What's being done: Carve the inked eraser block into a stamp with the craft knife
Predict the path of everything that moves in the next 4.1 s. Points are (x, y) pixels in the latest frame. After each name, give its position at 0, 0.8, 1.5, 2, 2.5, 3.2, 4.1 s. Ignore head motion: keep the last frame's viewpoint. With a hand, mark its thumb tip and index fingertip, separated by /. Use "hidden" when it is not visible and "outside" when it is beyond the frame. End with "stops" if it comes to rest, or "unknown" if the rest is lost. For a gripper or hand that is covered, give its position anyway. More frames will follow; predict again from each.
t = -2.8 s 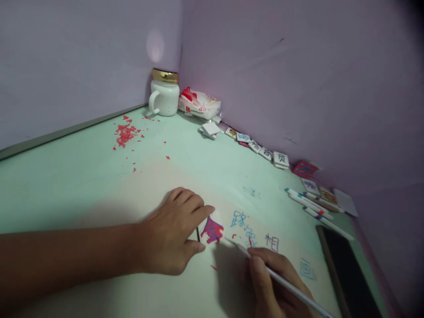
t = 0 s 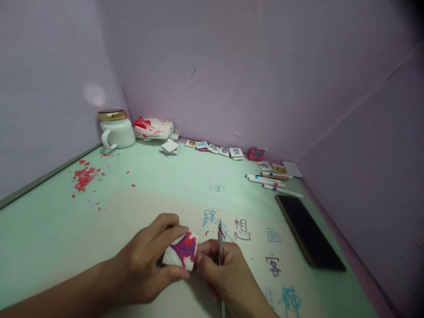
silver craft knife: (221, 266) (221, 261) (220, 258) (220, 268) (216, 267) (211, 259) (217, 241)
left hand: (182, 261)/(186, 232) (181, 259)/(189, 236) (181, 259)/(190, 231) (182, 266)/(190, 235) (181, 260)/(187, 239) (181, 257)/(186, 236) (173, 260)/(187, 235)
right hand: (191, 258)/(192, 264) (187, 260)/(192, 268) (190, 260)/(192, 269) (187, 264)/(193, 270) (188, 259)/(191, 269) (194, 257)/(196, 267) (215, 240)/(208, 242)

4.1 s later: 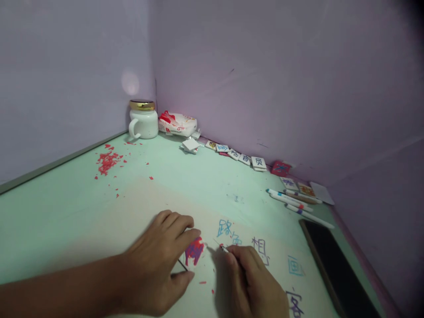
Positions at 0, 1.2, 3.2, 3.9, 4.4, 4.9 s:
white eraser block with red and purple ink: (192, 252) (194, 251) (292, 256) (344, 271) (304, 257) (219, 262)
silver craft knife: (233, 257) (230, 261) (312, 295) (355, 316) (322, 295) (246, 279)
left hand: (184, 267)/(202, 243) (186, 260)/(207, 240) outside outside/(291, 315) (159, 181)/(165, 164) (159, 195)/(167, 176)
right hand: (232, 256)/(222, 254) (226, 255)/(217, 253) (293, 262)/(296, 298) (340, 279)/(316, 278) (305, 263)/(291, 271) (224, 257)/(220, 259)

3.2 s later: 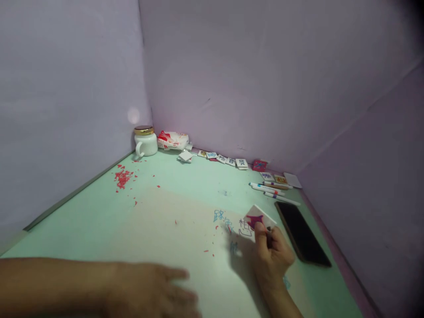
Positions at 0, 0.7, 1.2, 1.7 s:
white eraser block with red and purple ink: (258, 221) (287, 223) (266, 220) (214, 232)
silver craft knife: (269, 239) (293, 246) (275, 239) (230, 238)
left hand: outside (268, 296)/(268, 264) (166, 187)/(168, 174) (168, 198)/(171, 183)
right hand: (258, 223)/(262, 245) (282, 227)/(276, 233) (264, 222)/(261, 232) (216, 226)/(215, 233)

